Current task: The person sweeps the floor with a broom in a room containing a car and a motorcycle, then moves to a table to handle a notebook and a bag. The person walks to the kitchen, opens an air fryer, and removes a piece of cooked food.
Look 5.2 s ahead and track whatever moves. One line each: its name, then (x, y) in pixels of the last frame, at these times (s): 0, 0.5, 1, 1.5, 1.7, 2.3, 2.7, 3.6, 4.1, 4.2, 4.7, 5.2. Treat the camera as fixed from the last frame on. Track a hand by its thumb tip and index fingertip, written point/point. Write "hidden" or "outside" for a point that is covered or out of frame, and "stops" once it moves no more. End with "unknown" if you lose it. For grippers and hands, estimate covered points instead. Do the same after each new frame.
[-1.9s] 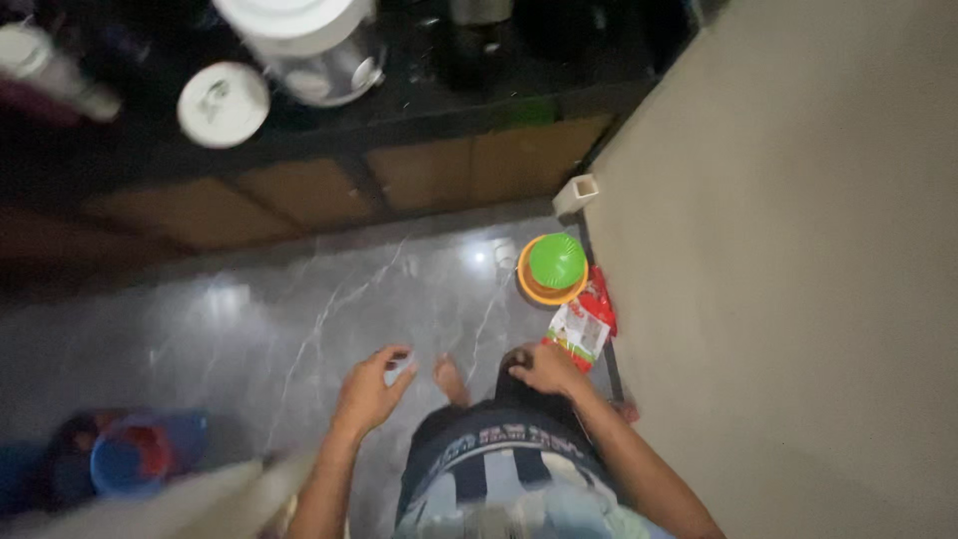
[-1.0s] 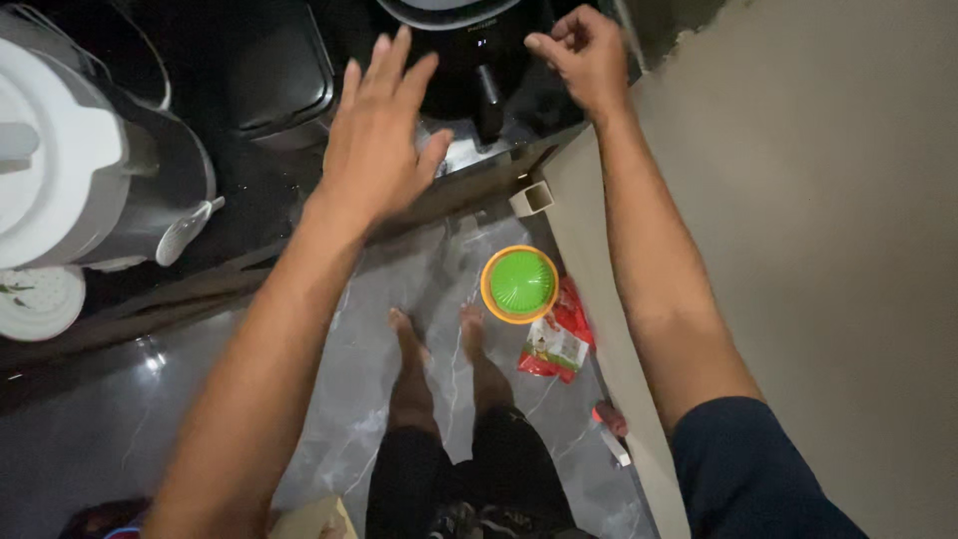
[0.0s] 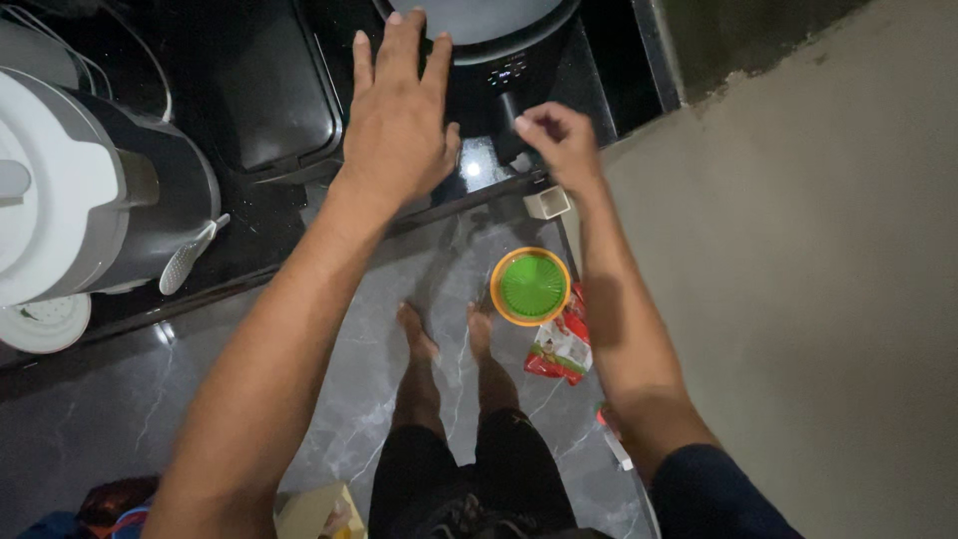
black air fryer basket: (504, 99) (510, 94) (514, 84) (517, 62) (525, 65) (545, 116) (553, 165) (539, 260) (536, 280) (535, 280) (528, 278) (535, 270)
left hand: (453, 129)/(442, 32) (455, 124)/(450, 29) (451, 101)/(451, 14) (452, 98)/outside (459, 86)/outside (471, 129)/(465, 17) (457, 103)/(471, 13) (284, 365)/(277, 354) (278, 398)/(274, 386) (280, 399)/(276, 387) (315, 402)/(314, 391) (406, 409)/(404, 396)
right hand: (523, 121)/(524, 123) (504, 104)/(502, 121) (508, 96)/(506, 115) (518, 102)/(515, 116) (529, 117)/(525, 131) (565, 205)/(561, 211) (595, 262)/(588, 256) (675, 347)/(645, 310) (679, 357)/(644, 321) (676, 357)/(642, 326) (673, 354)/(640, 318) (675, 348)/(642, 320)

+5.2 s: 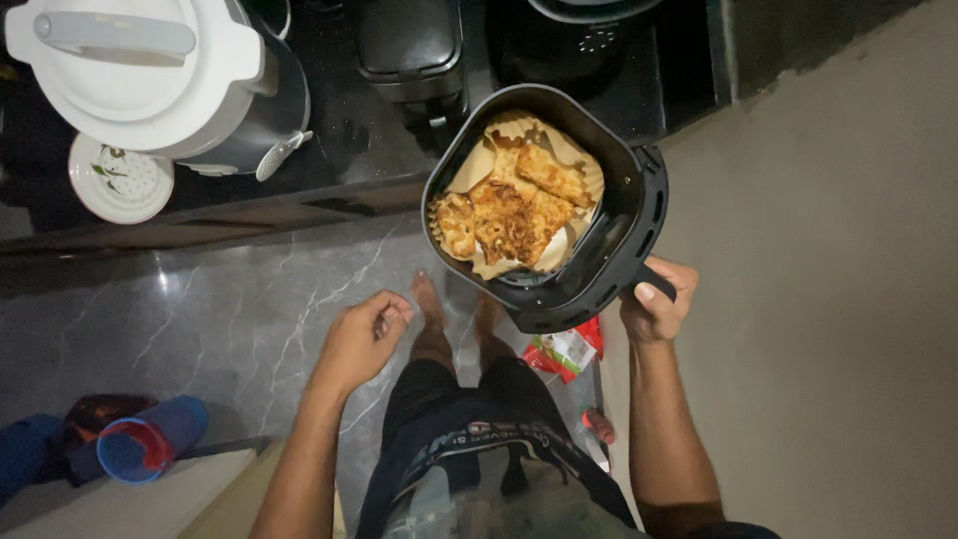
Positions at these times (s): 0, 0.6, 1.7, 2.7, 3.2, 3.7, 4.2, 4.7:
black air fryer basket: (540, 205) (537, 199) (441, 195) (229, 248) (202, 249) (204, 266) (216, 304) (232, 303)
left hand: (404, 317)/(404, 307) (409, 329)/(409, 324) (466, 353)/(463, 345) (324, 345)/(352, 315) (307, 328)/(359, 307) (322, 333)/(342, 328) (333, 358)/(345, 351) (345, 351)/(358, 346)
right hand: (649, 290)/(625, 269) (652, 285)/(626, 260) (565, 262)/(548, 258) (318, 340)/(322, 333) (295, 352)/(299, 333) (572, 26)/(601, 56) (578, 5)/(604, 43) (581, 51)/(610, 79)

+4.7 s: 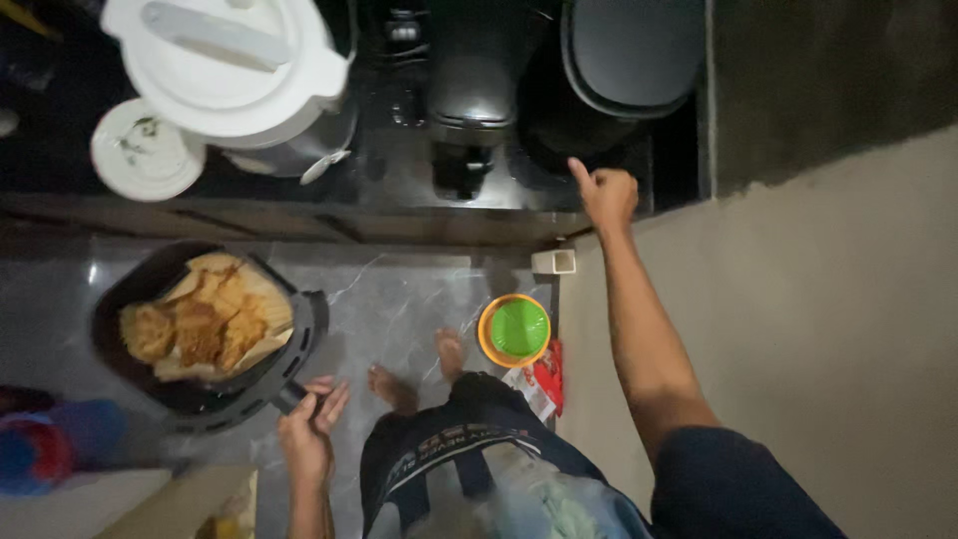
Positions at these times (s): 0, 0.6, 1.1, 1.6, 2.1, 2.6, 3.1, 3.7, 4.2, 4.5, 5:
black air fryer basket: (205, 332) (197, 370) (100, 386) (30, 379) (3, 313) (28, 273) (8, 257) (4, 248) (14, 240) (27, 235) (19, 242)
round browned fritter: (196, 332) (196, 332) (196, 332) (196, 332) (196, 332) (196, 332) (196, 332) (196, 332) outside outside (141, 135)
left hand: (310, 395)/(323, 391) (302, 430)/(309, 420) (199, 469)/(202, 459) (118, 480)/(129, 463) (74, 417)/(85, 404) (63, 390)/(79, 377) (18, 383)/(41, 365) (16, 371)/(43, 354) (32, 359)/(56, 350) (51, 346)/(73, 349) (49, 348)/(68, 347)
right hand: (570, 163)/(590, 188) (424, 322)/(444, 321) (332, 317)/(341, 315) (313, 313)/(312, 312) (104, 262)/(106, 247) (2, 287)/outside (2, 266)/outside (4, 252)/outside outside outside (156, 142)/(195, 118)

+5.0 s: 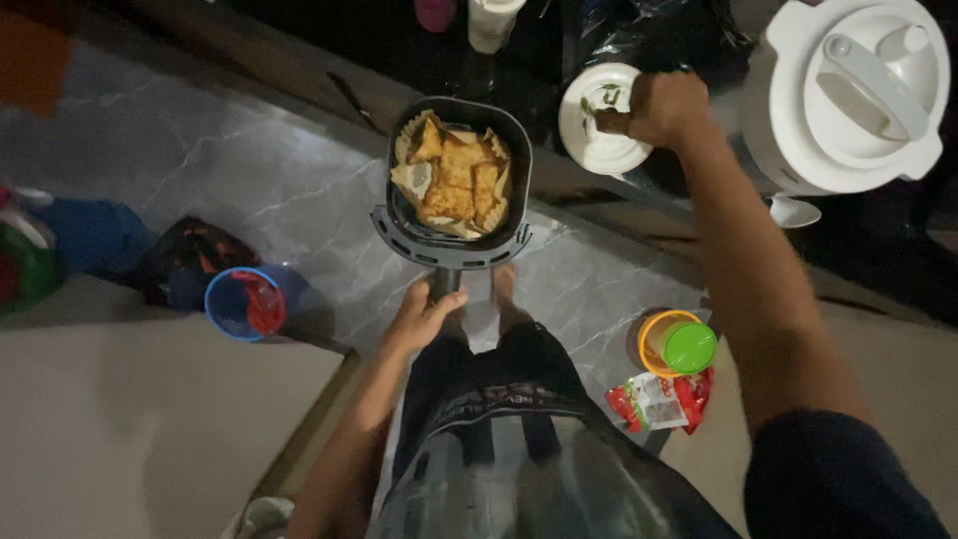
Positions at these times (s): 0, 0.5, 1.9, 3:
black air fryer basket: (455, 181) (457, 185) (490, 183) (470, 191)
oblong golden fried food piece: (485, 189) (485, 189) (521, 205) (625, 109)
left hand: (461, 296)/(459, 293) (466, 307)/(461, 296) (487, 299)/(477, 292) (476, 306)/(471, 298)
right hand: (602, 124)/(645, 113) (616, 155)/(630, 149) (520, 202)/(530, 180) (629, 109)/(662, 89)

